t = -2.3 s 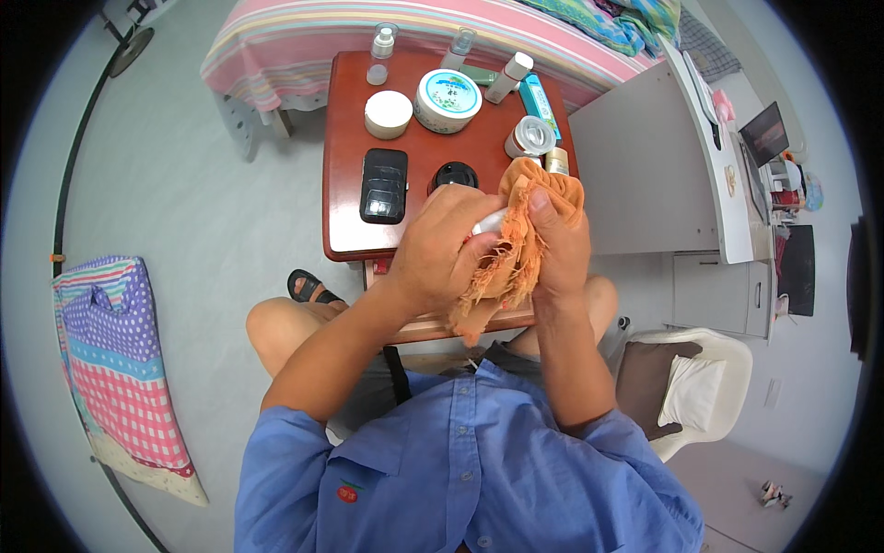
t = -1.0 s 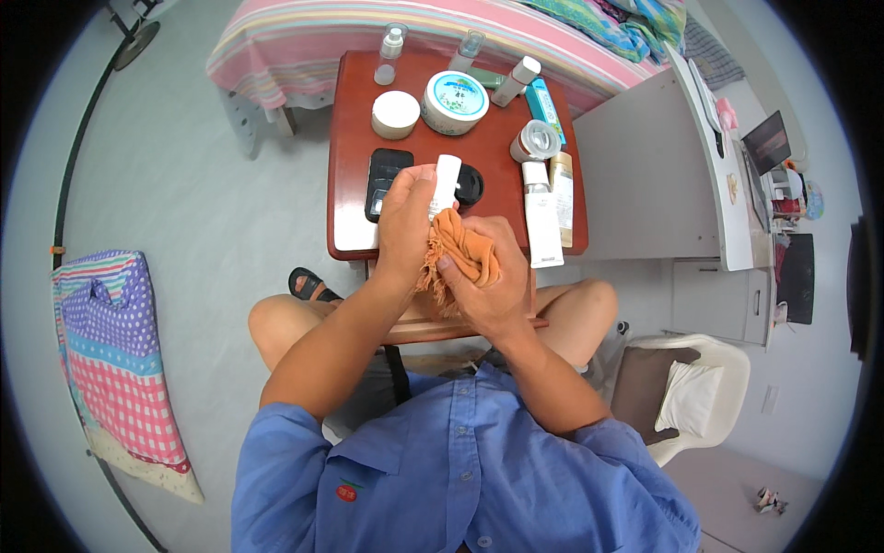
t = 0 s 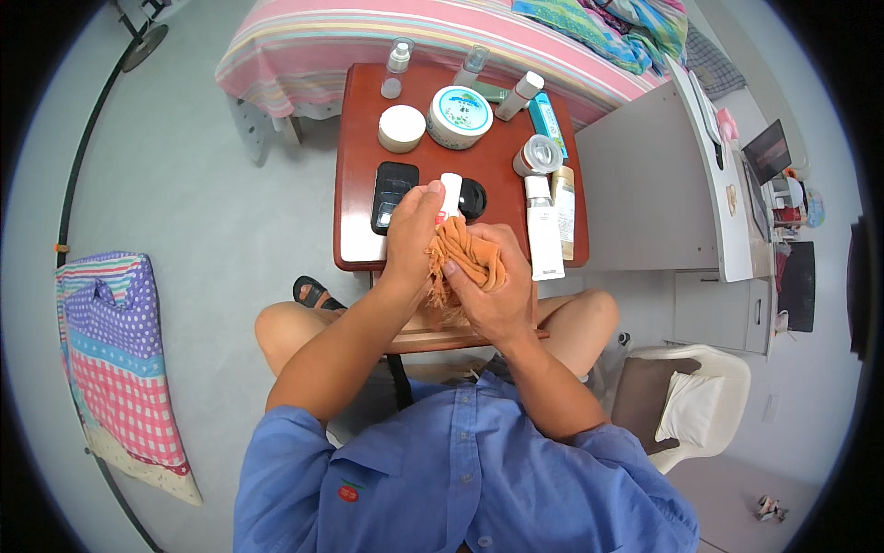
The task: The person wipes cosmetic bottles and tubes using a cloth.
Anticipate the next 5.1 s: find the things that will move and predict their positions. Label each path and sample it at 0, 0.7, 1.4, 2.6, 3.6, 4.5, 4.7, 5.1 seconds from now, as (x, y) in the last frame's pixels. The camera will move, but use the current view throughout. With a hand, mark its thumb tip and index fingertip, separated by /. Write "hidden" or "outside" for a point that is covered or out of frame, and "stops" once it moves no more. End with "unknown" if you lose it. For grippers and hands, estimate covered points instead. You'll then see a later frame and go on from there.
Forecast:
orange cloth: (463, 256) (503, 214) (470, 243) (515, 255) (474, 240) (523, 230) (516, 253) (478, 243)
small white bottle with red label: (447, 202) (447, 199) (446, 195) (497, 236) (455, 197) (486, 224) (490, 222) (457, 203)
left hand: (430, 183)/(448, 192) (456, 200)/(473, 208) (431, 184)/(446, 183) (502, 244)/(506, 207) (432, 187)/(450, 187) (489, 230)/(495, 202) (495, 231)/(493, 207) (443, 187)/(462, 194)
right hand: (456, 250)/(470, 222) (482, 208)/(505, 183) (451, 240)/(473, 212) (532, 206)/(521, 186) (455, 231)/(482, 203) (526, 202)/(527, 181) (532, 206)/(530, 186) (475, 247)/(475, 219)

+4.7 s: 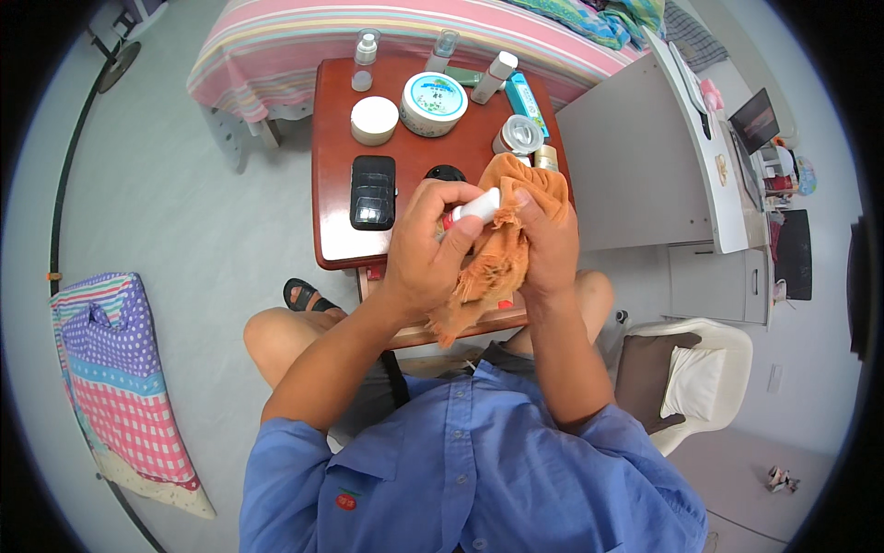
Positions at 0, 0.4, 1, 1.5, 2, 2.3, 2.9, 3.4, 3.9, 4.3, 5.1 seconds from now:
orange cloth: (501, 241) (461, 233) (504, 207) (467, 229) (468, 230) (513, 205) (479, 236) (441, 261) (441, 252) (501, 208) (455, 231)
small white bottle with red label: (472, 210) (438, 193) (459, 226) (432, 212) (447, 180) (460, 204) (452, 210) (423, 197) (419, 190) (466, 220) (448, 177)
left hand: (478, 219)/(474, 194) (422, 177)/(442, 184) (441, 194)/(465, 204) (411, 179)/(431, 181) (425, 181)/(449, 175) (471, 209)/(474, 181) (438, 185)/(446, 193) (403, 167)/(427, 185) (398, 163)/(419, 174) (456, 190)/(465, 187) (431, 168)/(447, 160)
right hand: (515, 190)/(511, 169) (459, 237)/(457, 208) (492, 207)/(499, 180) (449, 241)/(463, 204) (435, 236)/(460, 200) (511, 178)/(515, 149) (471, 221)/(491, 197) (426, 263)/(439, 225) (432, 251)/(444, 213) (492, 212)/(499, 175) (459, 241)/(464, 206)

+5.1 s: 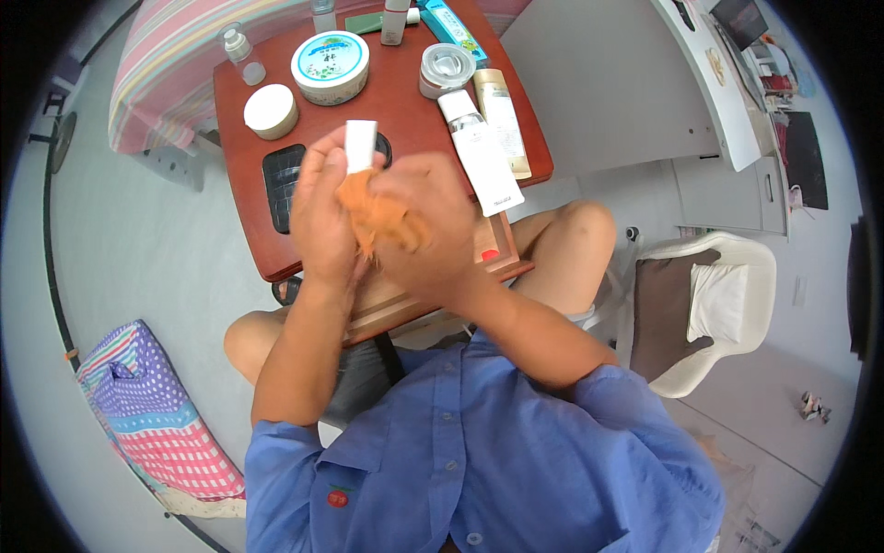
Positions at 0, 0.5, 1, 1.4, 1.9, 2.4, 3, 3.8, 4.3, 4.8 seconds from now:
orange cloth: (376, 214) (394, 238) (389, 201) (360, 264) (375, 220) (423, 229) (415, 253) (337, 211) (386, 197) (419, 146)
small white bottle with red label: (360, 149) (372, 159) (368, 148) (333, 179) (343, 167) (373, 179) (354, 201) (309, 235) (346, 250) (396, 218)
left hand: (333, 148)/(356, 129) (346, 155)/(375, 141) (338, 175)/(368, 158) (313, 166)/(355, 142) (315, 185)/(356, 156) (351, 195)/(368, 175) (337, 212)/(344, 196) (259, 173)/(293, 165) (292, 179)/(308, 171) (373, 190)/(389, 175)
right hand: (389, 221)/(374, 184) (396, 232)/(382, 198) (361, 227)/(398, 161) (356, 274)/(364, 233) (362, 239)/(383, 192) (392, 245)/(407, 201) (387, 270)/(413, 210) (290, 180)/(301, 126) (337, 208)/(353, 125) (383, 145)/(401, 107)

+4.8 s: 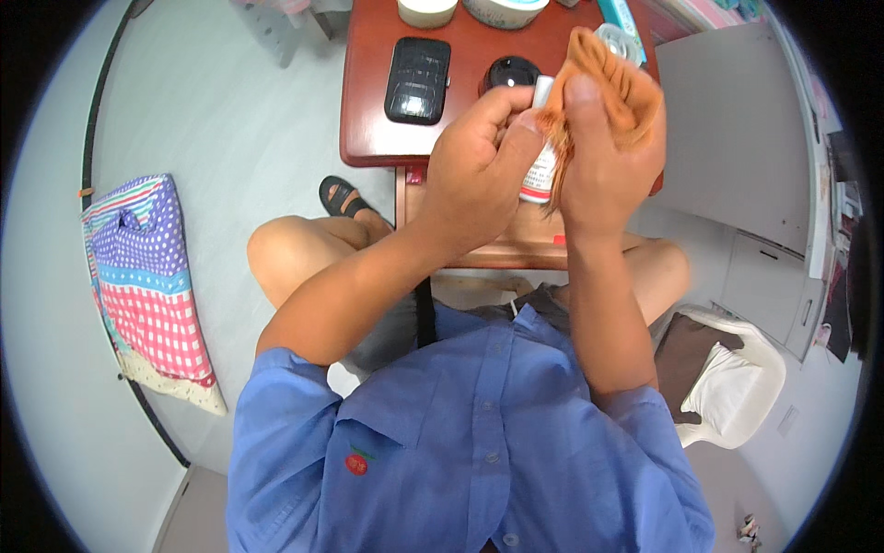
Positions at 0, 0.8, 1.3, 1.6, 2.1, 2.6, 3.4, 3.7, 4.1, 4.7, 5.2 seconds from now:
orange cloth: (602, 97) (550, 159) (529, 183) (576, 141) (565, 120) (580, 118) (514, 179) (596, 144) (504, 185) (498, 182) (498, 173)
small white bottle with red label: (540, 152) (517, 102) (517, 102) (536, 137) (517, 133) (526, 162) (501, 99) (535, 137) (481, 99) (477, 96) (477, 103)
left hand: (534, 112)/(548, 109) (492, 100)/(495, 94) (494, 91)/(506, 85) (519, 112)/(529, 112) (504, 101)/(524, 101) (521, 119)/(543, 125) (489, 80)/(512, 82) (528, 149)/(547, 112) (457, 82)/(489, 76) (455, 71)/(480, 86) (447, 73)/(480, 89)
right hand: (574, 75)/(596, 55) (517, 156)/(544, 120) (506, 179)/(540, 141) (549, 133)/(581, 108) (536, 113)/(572, 90) (555, 110)/(584, 87) (490, 173)/(513, 140) (577, 126)/(590, 89) (486, 177)/(513, 139) (471, 184)/(502, 144) (477, 164)/(515, 128)

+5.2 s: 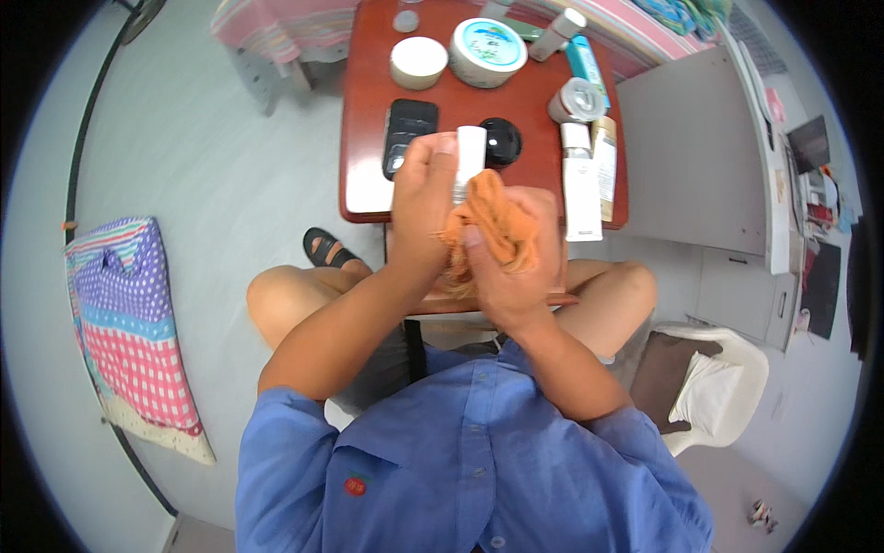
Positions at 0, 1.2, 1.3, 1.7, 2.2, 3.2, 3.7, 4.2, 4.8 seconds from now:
orange cloth: (490, 225) (553, 201) (578, 186) (546, 229) (560, 178) (536, 185) (517, 195) (533, 188) (521, 233)
small white bottle with red label: (468, 162) (510, 165) (523, 178) (525, 175) (507, 201) (502, 156) (482, 150) (491, 172) (512, 163)
left hand: (442, 135)/(469, 147) (509, 181)/(509, 148) (520, 189)/(522, 150) (514, 195)/(523, 156) (502, 165)/(518, 168) (490, 157)/(502, 148) (472, 142)/(493, 150) (486, 146)/(492, 137) (523, 181)/(517, 138)
right hand: (471, 218)/(503, 185) (550, 176)/(572, 147) (588, 162)/(593, 133) (578, 172)/(560, 150) (525, 180)/(552, 151) (517, 178)/(545, 148) (495, 188)/(521, 157) (507, 178)/(530, 150) (507, 195)/(501, 170)

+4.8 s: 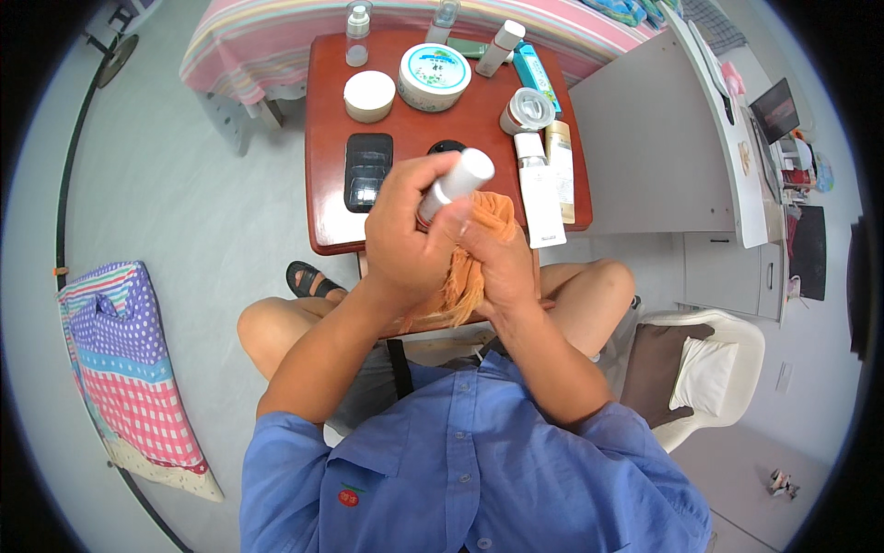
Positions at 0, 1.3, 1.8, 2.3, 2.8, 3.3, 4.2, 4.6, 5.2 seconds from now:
orange cloth: (478, 249) (491, 195) (522, 192) (483, 228) (481, 194) (500, 199) (514, 174) (503, 183) (515, 177)
small white bottle with red label: (456, 185) (447, 171) (474, 199) (454, 179) (454, 186) (454, 194) (465, 224) (461, 211) (468, 206)
left hand: (469, 200)/(458, 161) (448, 187)/(464, 172) (469, 211)/(474, 169) (440, 185)/(455, 184) (437, 176)/(446, 174) (450, 176)/(451, 167) (446, 184)/(464, 183) (441, 179)/(460, 173) (452, 184)/(469, 176)
right hand: (459, 215)/(452, 191) (473, 175)/(500, 145) (505, 186)/(521, 142) (471, 213)/(485, 179) (458, 197)/(490, 157) (474, 189)/(481, 157) (471, 183)/(502, 153) (464, 196)/(495, 164) (475, 187)/(509, 156)

